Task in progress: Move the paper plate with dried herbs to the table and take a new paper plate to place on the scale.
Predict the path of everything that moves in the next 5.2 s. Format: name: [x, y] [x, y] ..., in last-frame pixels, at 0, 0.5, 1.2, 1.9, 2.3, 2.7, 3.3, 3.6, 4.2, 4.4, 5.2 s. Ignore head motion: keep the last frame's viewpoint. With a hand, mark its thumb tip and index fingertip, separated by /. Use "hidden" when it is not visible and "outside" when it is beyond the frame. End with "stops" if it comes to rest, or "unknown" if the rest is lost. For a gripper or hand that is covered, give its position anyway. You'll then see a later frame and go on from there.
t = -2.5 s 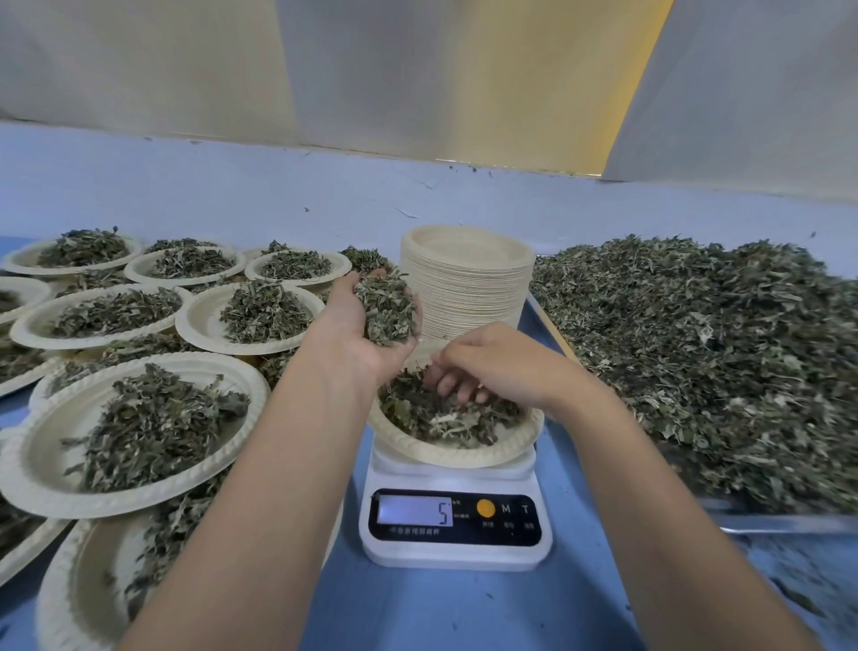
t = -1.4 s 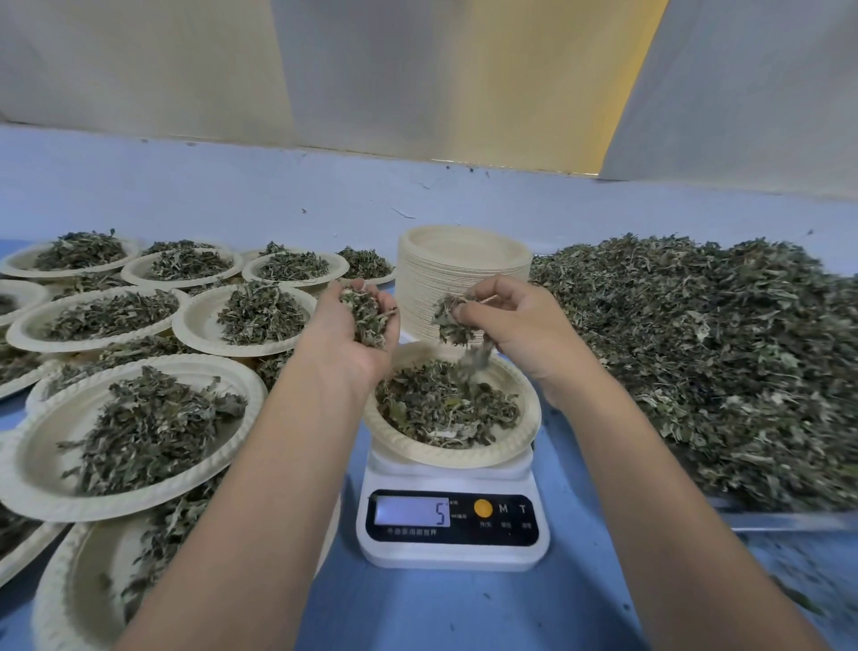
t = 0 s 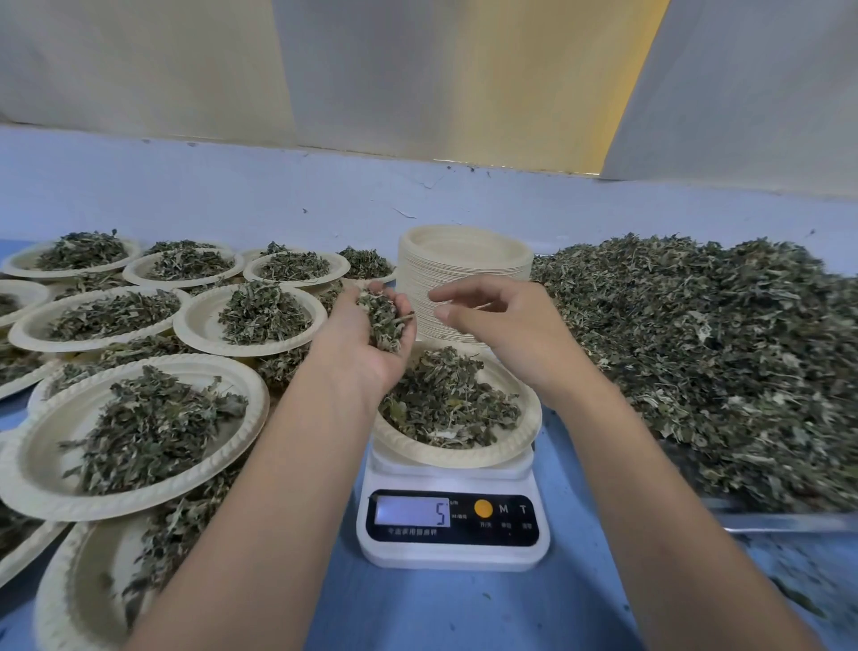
handful of dried herbs: [381, 319] [402, 318] [412, 316] [376, 311] [365, 310] [369, 312] [371, 312] [380, 311] [426, 313] [513, 306] hidden
left hand: [368, 281]/[388, 283] [395, 280]/[410, 285] [400, 263]/[427, 284] [388, 293]/[387, 282] [376, 288]/[373, 279] [375, 291]/[374, 280] [379, 294]/[379, 285] [389, 290]/[390, 280] [438, 287]/[444, 284] [517, 286]/[527, 277] [669, 304]/[692, 315]
right hand: [433, 308]/[429, 291] [407, 327]/[404, 317] [431, 308]/[432, 295] [455, 307]/[456, 298] [451, 334]/[451, 313] [466, 332]/[454, 308] [459, 298]/[461, 278] [460, 292]/[465, 274] [485, 268]/[497, 249] [542, 276]/[547, 261] [691, 335]/[682, 305]

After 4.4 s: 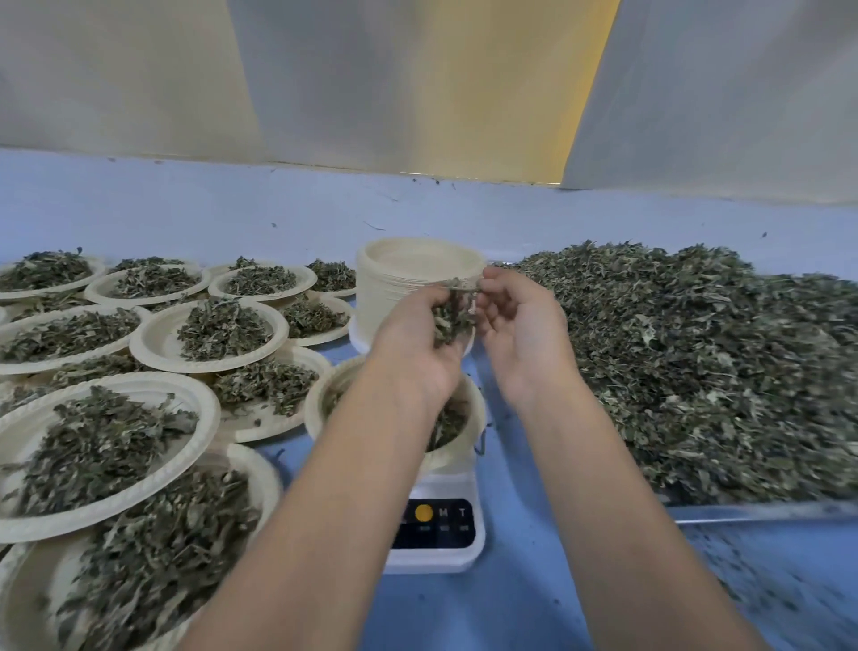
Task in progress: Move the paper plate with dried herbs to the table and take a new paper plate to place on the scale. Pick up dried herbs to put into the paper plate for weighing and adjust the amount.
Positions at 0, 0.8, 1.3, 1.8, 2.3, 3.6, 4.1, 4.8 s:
paper plate with dried herbs: [436, 423] [436, 423] [436, 423] [436, 423] [401, 408] [147, 267] [155, 275] [165, 287]
left hand: [456, 297]/[463, 289] [601, 310]/[626, 319] [543, 314]/[559, 307] [303, 333]/[319, 305] [307, 357]/[319, 334] [116, 275]/[124, 281] unknown
right hand: [478, 287]/[479, 273] [628, 339]/[617, 311] [557, 334]/[544, 313] [474, 343]/[453, 331] [464, 364]/[448, 337] [260, 230]/[256, 238] unknown

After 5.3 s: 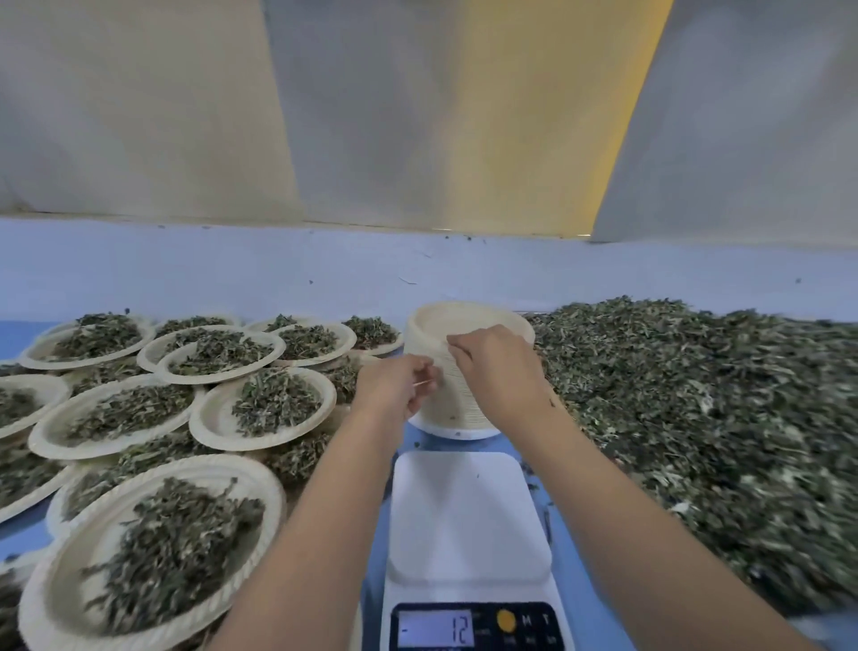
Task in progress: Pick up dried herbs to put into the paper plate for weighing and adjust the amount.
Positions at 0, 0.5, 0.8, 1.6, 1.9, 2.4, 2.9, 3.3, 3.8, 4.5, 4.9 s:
paper plate: [469, 323] [470, 324] [452, 303] [471, 440] [467, 501] [476, 523] stops
handful of dried herbs: hidden hidden hidden hidden hidden hidden hidden hidden [623, 392] [450, 445] [464, 485]
left hand: [424, 364]/[434, 362] [426, 375]/[435, 372] [408, 328]/[421, 340] [381, 402]/[391, 421] [368, 442]/[368, 467] [355, 450]/[354, 483] [526, 419]/[533, 446] [559, 416]/[594, 434] [512, 399]/[546, 412] [384, 358]/[418, 364] [385, 361]/[418, 368]
right hand: [457, 338]/[453, 344] [465, 348]/[449, 332] [457, 358]/[446, 342] [542, 385]/[534, 392] [533, 426]/[556, 465] [541, 437]/[564, 476] [616, 447]/[618, 413] [598, 455]/[603, 441] [612, 384]/[608, 381] [433, 412]/[418, 412] [450, 394]/[425, 416]

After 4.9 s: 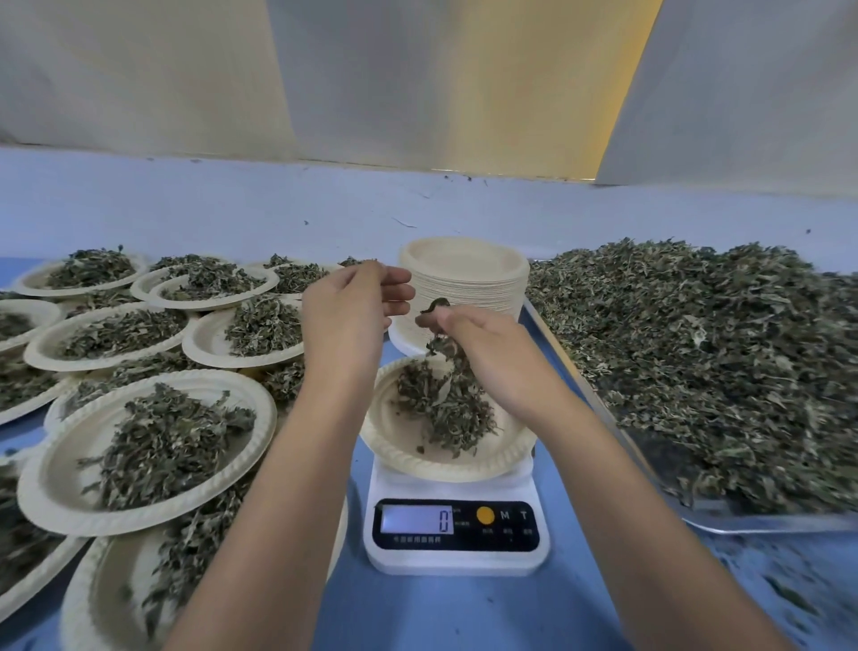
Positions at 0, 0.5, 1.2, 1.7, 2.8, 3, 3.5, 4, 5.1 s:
small clump of dried herbs: hidden hidden hidden hidden hidden [595, 391] [596, 303] [453, 321] [458, 296]
left hand: [372, 269]/[405, 275] [375, 272]/[409, 278] [376, 275]/[409, 281] [380, 277]/[413, 283] [569, 305]/[605, 316] [541, 308]/[578, 318] [474, 279]/[497, 273] [355, 276]/[380, 257] [362, 290]/[387, 270]
right hand: [437, 306]/[413, 329] [447, 300]/[432, 323] [452, 310]/[431, 314] [466, 306]/[442, 319] [600, 397]/[591, 377] [615, 389]/[583, 384] [596, 300]/[609, 282] [437, 315]/[427, 295] [459, 286]/[467, 267]

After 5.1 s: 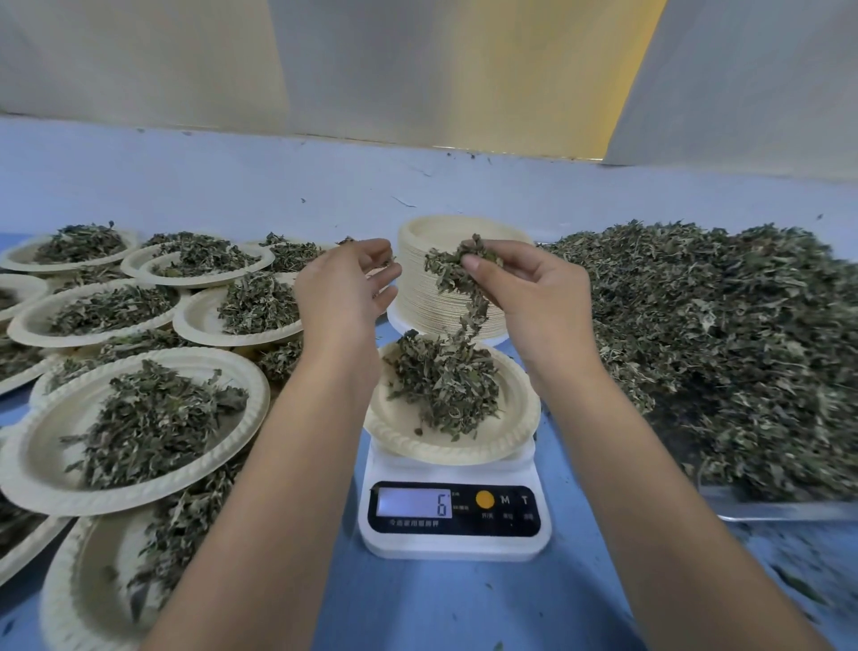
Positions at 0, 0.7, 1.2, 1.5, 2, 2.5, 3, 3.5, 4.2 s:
small clump of dried herbs: [461, 273] [466, 263] [463, 275] [462, 275] [529, 277] [644, 348] hidden hidden hidden
left hand: [360, 265]/[386, 244] [366, 268]/[391, 247] [366, 270]/[390, 248] [368, 271]/[392, 249] [452, 269]/[480, 249] [633, 303]/[640, 297] [636, 335]/[674, 325] [417, 270]/[452, 243] [366, 333]/[374, 308]
right hand: [462, 262]/[471, 242] [469, 250]/[477, 233] [460, 264]/[472, 253] [460, 267]/[472, 254] [532, 273]/[534, 273] [662, 319]/[670, 318] [649, 337]/[643, 305] [529, 303]/[517, 283] [511, 336]/[494, 311]

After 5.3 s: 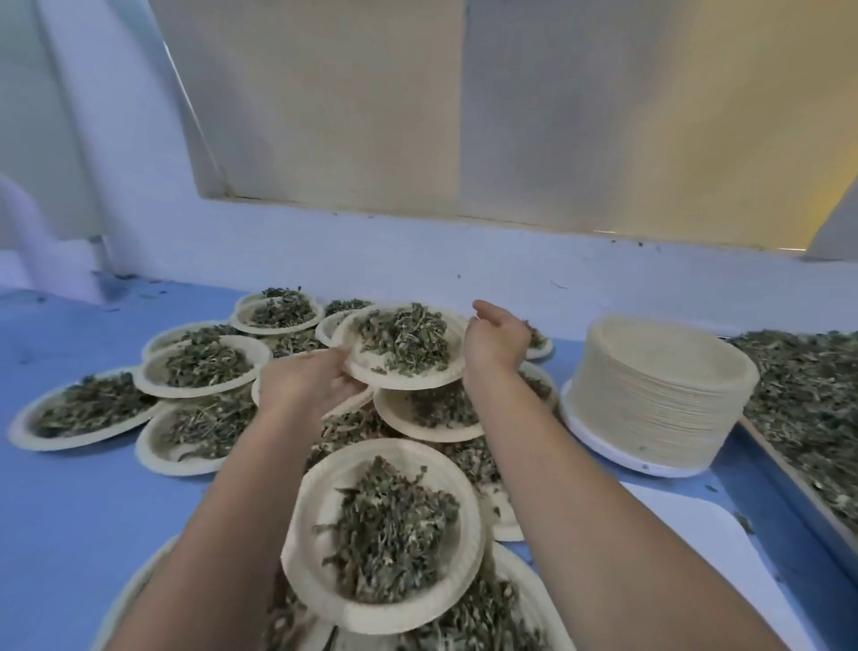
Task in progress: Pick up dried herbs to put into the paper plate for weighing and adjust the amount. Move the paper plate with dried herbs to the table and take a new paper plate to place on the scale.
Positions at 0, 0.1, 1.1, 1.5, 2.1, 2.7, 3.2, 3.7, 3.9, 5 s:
paper plate: [405, 346] [385, 340] [288, 327] [288, 329] [309, 341] stops
paper plate: [672, 353] [672, 353] [672, 353] [672, 353] [672, 353] [681, 347] [694, 343] [706, 492] [697, 540] [686, 549]
handful of dried herbs: [404, 338] [384, 334] [290, 321] [291, 323] [312, 333] [312, 333] [312, 333] [312, 333] [312, 333] hidden
left hand: [347, 350]/[346, 358] [330, 348]/[329, 360] [249, 322]/[255, 379] [289, 357]/[281, 354] [567, 370]/[577, 374] [635, 387]/[655, 392] [620, 362]/[629, 384] [597, 437]/[608, 453] [588, 473]/[587, 485] [853, 479]/outside
right hand: [480, 329]/[474, 303] [462, 323]/[458, 298] [432, 311]/[420, 288] [463, 314]/[450, 289] [672, 348]/[653, 337] [688, 372]/[656, 345] [662, 411]/[657, 392] [813, 466]/[797, 480] [787, 518]/[830, 576] [835, 537]/outside

